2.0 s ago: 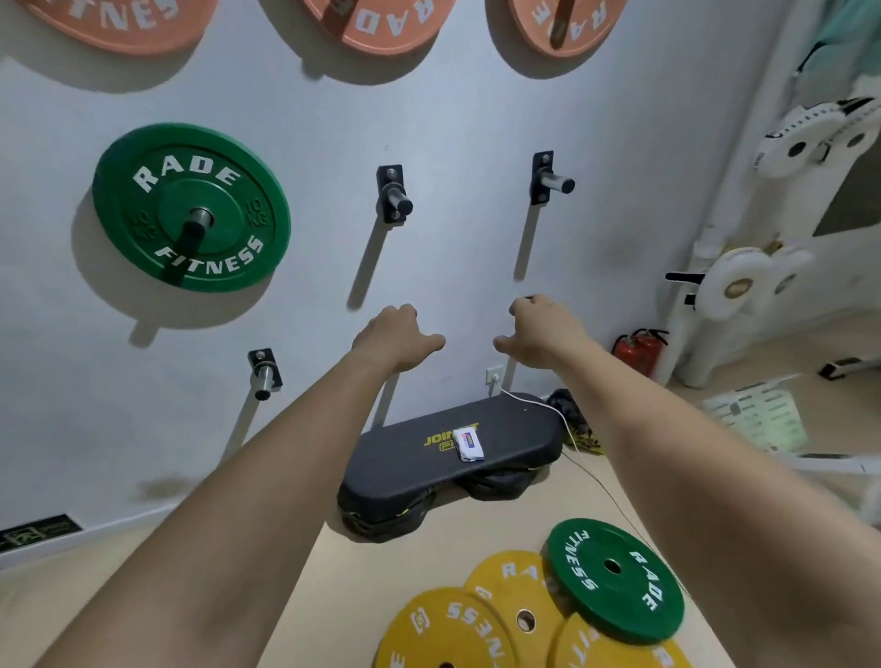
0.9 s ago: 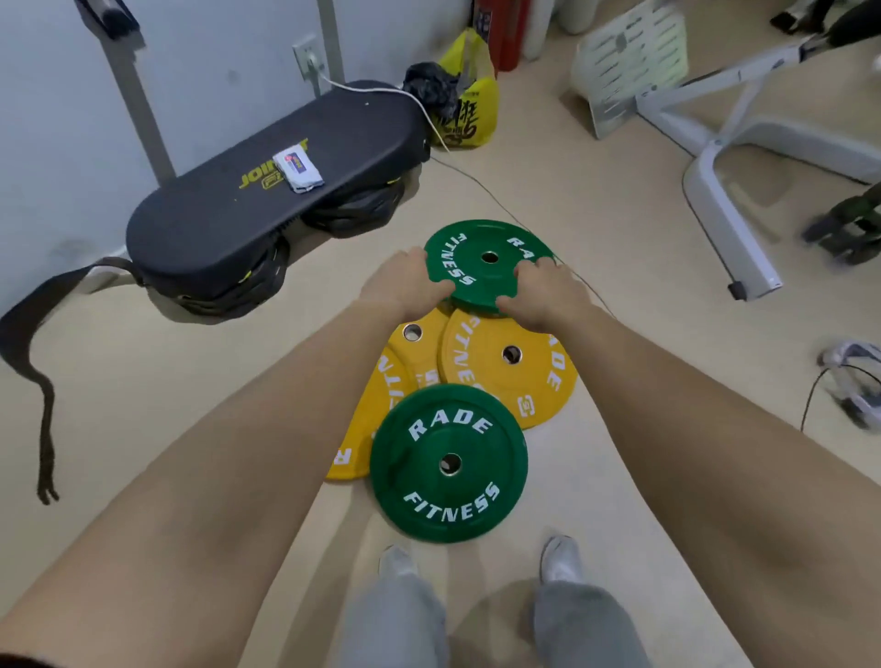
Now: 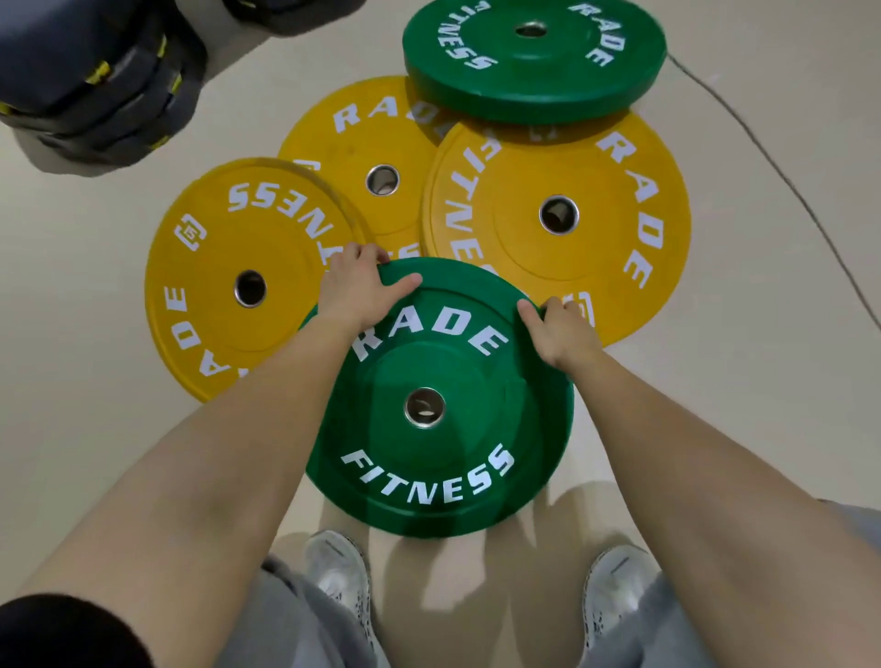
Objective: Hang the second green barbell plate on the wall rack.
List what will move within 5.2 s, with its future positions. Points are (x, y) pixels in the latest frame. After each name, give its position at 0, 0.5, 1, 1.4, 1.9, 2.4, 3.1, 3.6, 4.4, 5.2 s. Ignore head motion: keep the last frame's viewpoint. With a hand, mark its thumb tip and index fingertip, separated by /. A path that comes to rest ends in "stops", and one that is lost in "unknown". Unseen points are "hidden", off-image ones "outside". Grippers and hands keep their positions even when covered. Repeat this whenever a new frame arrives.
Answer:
green 10 kg barbell plate: (425, 405) (420, 425) (425, 304) outside outside outside hidden hidden hidden hidden
left hand: (420, 275)/(381, 259) (436, 304)/(385, 288) (345, 126)/(265, 135) outside outside outside outside unknown
right hand: (522, 299)/(549, 310) (506, 319)/(534, 325) (496, 57)/(582, 101) outside outside outside unknown

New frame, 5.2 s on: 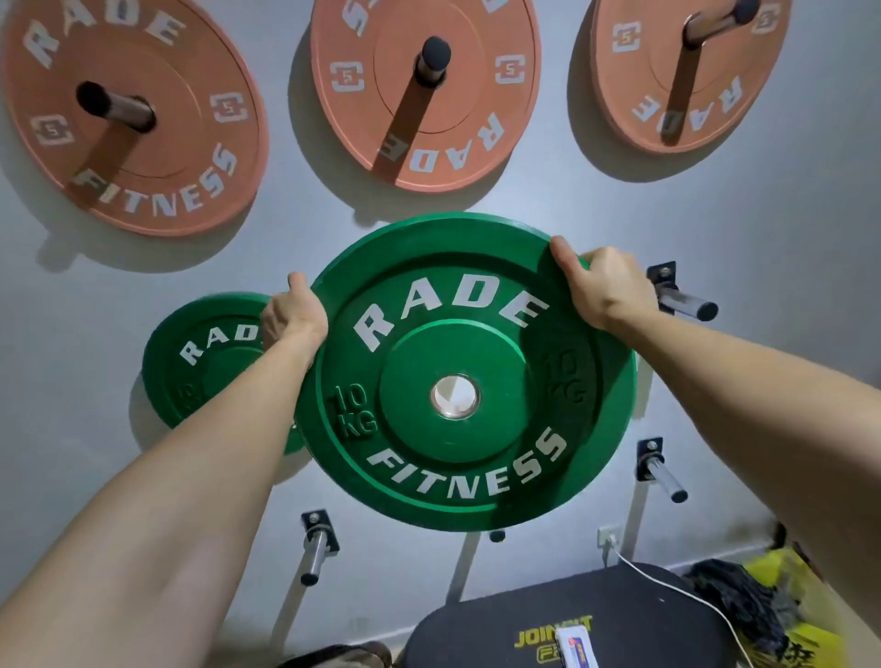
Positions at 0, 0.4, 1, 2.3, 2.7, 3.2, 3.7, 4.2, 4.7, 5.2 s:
green 10 kg barbell plate: (456, 391) (447, 336) (455, 337) (473, 345) (469, 337) stops
left hand: (293, 277)/(306, 306) (331, 246)/(339, 271) (363, 265)/(368, 287) (390, 293)/(394, 317) (387, 291)/(389, 304) (384, 294)/(382, 304) (398, 325)/(375, 329) (394, 335)/(375, 330) (396, 328)/(377, 323) (396, 334)/(370, 325)
right hand: (553, 240)/(588, 295) (515, 222)/(543, 265) (501, 243)/(525, 270) (563, 290)/(556, 304) (551, 289)/(543, 297) (541, 281)/(537, 287) (548, 301)/(549, 305) (540, 316)/(556, 327) (536, 316)/(553, 332) (526, 320)/(541, 327)

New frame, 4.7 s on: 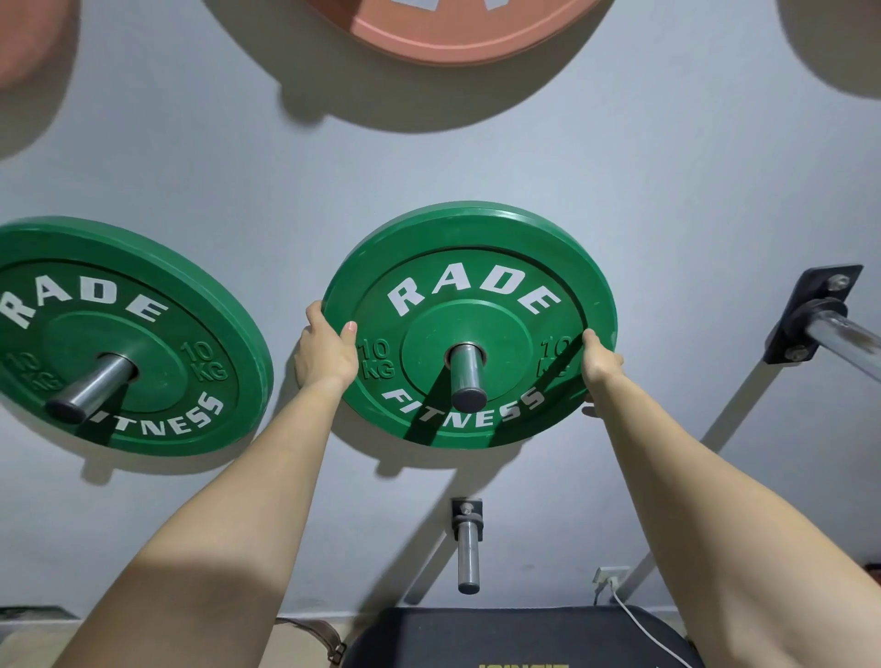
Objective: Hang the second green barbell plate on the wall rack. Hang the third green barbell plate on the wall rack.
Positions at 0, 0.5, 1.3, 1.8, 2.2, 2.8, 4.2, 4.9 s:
left hand: (346, 322)/(317, 307) (342, 335)/(301, 311) (325, 357)/(307, 319) (330, 426)/(312, 377) (435, 651)/(401, 551) unknown
right hand: (589, 334)/(610, 359) (571, 342)/(594, 353) (496, 351)/(539, 337) (503, 439)/(546, 411) outside/(701, 658) unknown

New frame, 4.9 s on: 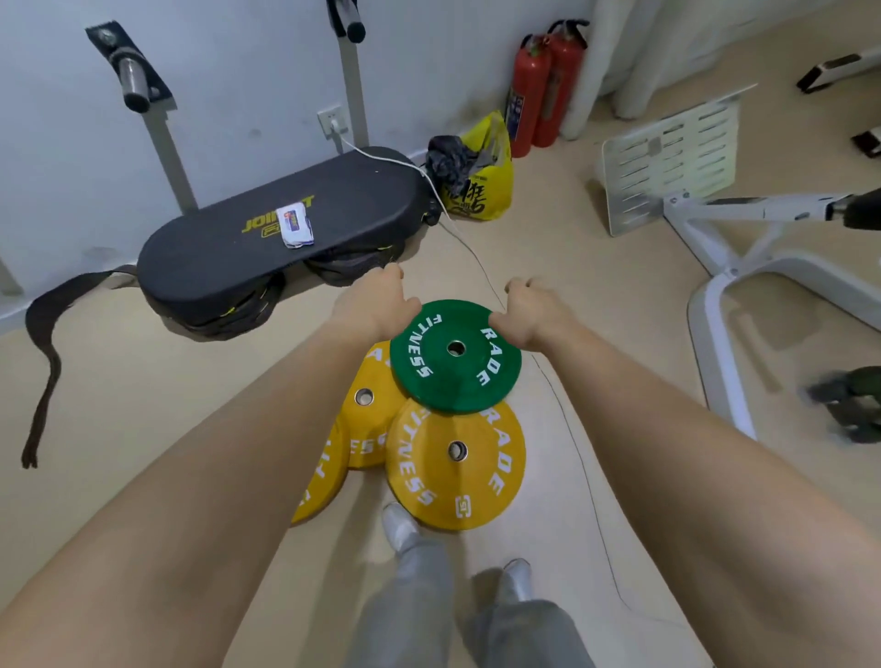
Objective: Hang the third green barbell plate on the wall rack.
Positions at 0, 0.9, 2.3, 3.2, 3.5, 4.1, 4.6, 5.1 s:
green 10 kg barbell plate: (456, 353) (459, 350) (436, 352) outside outside outside outside outside
left hand: (416, 297)/(396, 275) (430, 332)/(407, 323) (384, 325)/(364, 344) outside unknown
right hand: (490, 313)/(512, 291) (494, 350)/(504, 340) (504, 338)/(494, 354) outside outside outside outside outside

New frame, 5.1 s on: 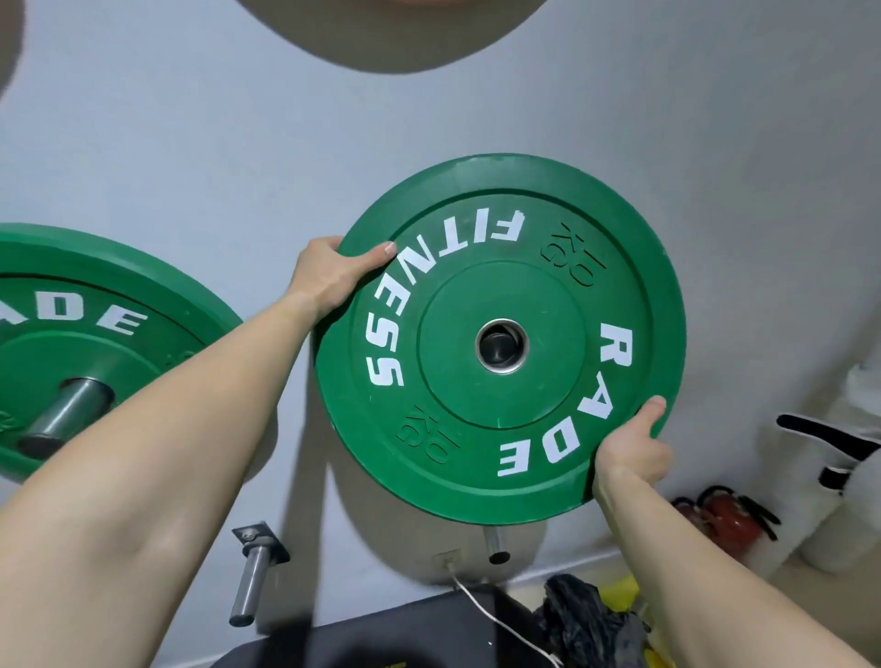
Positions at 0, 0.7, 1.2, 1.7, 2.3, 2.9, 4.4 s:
green 10 kg barbell plate: (501, 342) (498, 328) (484, 300) (481, 287) stops
left hand: (396, 249)/(380, 258) (430, 233)/(397, 230) (441, 202)/(383, 179) (438, 199)/(389, 172) (432, 265)/(402, 159) (455, 227)/(454, 132) (375, 241)/(354, 201)
right hand: (665, 401)/(619, 435) (581, 323)/(567, 377) (546, 310)/(534, 339) (538, 305)/(530, 340) (583, 244)/(627, 226) (563, 198)/(580, 163) (551, 219)/(569, 150)

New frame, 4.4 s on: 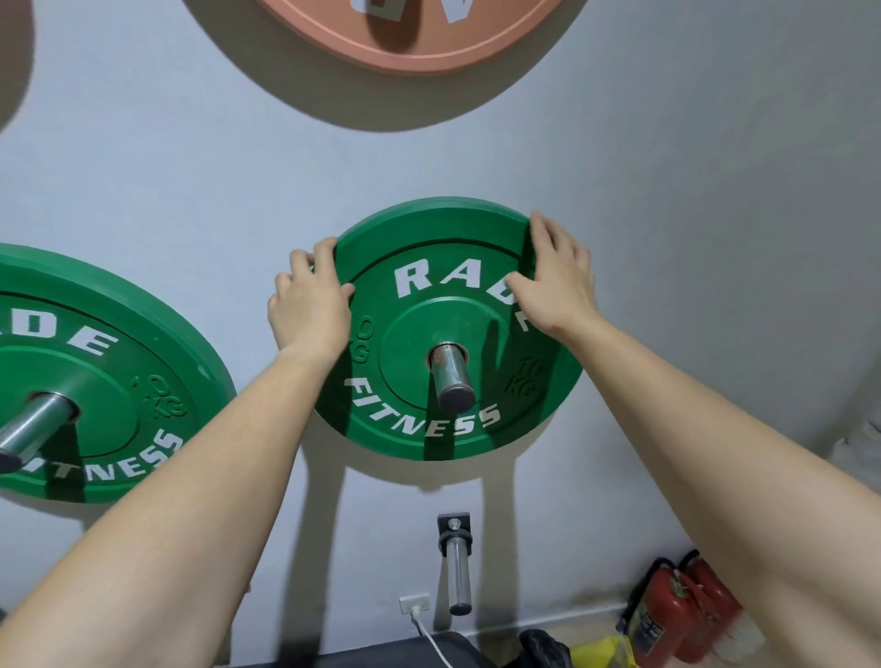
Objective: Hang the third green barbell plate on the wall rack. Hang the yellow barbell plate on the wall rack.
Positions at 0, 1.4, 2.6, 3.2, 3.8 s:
green 10 kg barbell plate: (446, 340) (445, 338) (456, 362) stops
left hand: (345, 284)/(327, 245) (327, 338)/(285, 304) (277, 624)/(243, 541) unknown
right hand: (515, 278)/(538, 214) (550, 345)/(601, 349) (558, 572)/(585, 487) unknown

